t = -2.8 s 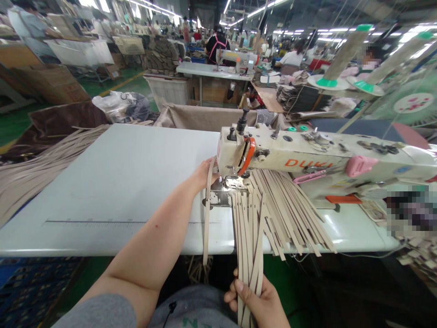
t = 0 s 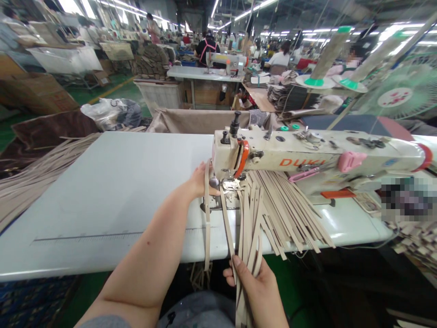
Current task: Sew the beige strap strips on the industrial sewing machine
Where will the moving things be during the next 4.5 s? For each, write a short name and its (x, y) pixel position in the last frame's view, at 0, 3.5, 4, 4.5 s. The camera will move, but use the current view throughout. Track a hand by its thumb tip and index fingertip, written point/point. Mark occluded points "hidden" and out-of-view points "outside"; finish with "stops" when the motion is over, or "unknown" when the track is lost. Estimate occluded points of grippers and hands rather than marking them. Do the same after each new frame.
long beige strap strip: hidden (202, 215) (207, 215) (213, 215)
right hand: (233, 253)/(236, 255) (231, 259)/(235, 260) (237, 260)/(233, 271) (235, 279)/(232, 272)

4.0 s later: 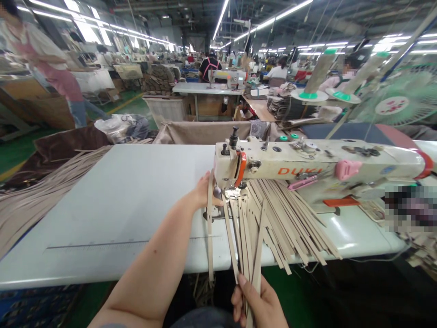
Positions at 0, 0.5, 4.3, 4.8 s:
right hand: (240, 271)/(237, 283) (239, 292)/(235, 285) (245, 280)/(239, 275) (244, 282)/(239, 290)

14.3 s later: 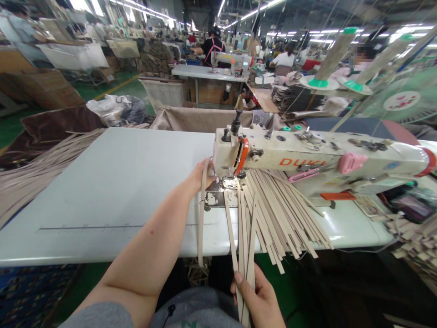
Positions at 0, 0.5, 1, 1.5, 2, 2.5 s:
bundle of beige strap strips: (246, 248) (243, 245) (242, 242) (242, 242) (243, 239) (244, 246)
right hand: (235, 268)/(235, 278) (232, 261)/(231, 270) (229, 254)/(229, 259) (227, 252)/(228, 256) (230, 251)/(229, 257) (239, 259)/(231, 264)

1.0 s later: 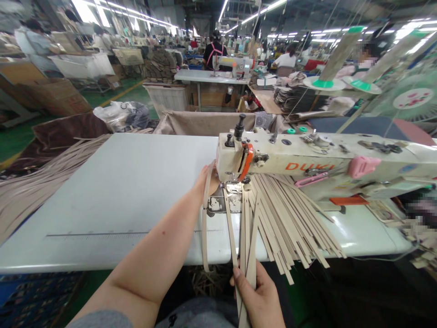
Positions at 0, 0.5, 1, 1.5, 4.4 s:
long beige strap strip: (204, 217) (206, 216) (209, 217) (213, 218) (204, 217)
right hand: (234, 263)/(234, 267) (232, 260)/(233, 264) (235, 260)/(234, 266) (244, 269)/(236, 273) (234, 261)/(236, 259)

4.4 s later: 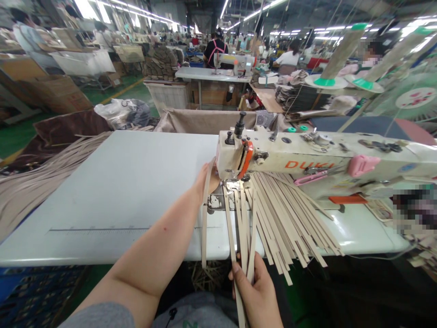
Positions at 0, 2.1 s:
long beige strap strip: (204, 215) (216, 210)
left hand: (223, 171)/(226, 167) (221, 194)/(226, 176)
right hand: (233, 257)/(235, 255) (244, 280)/(234, 279)

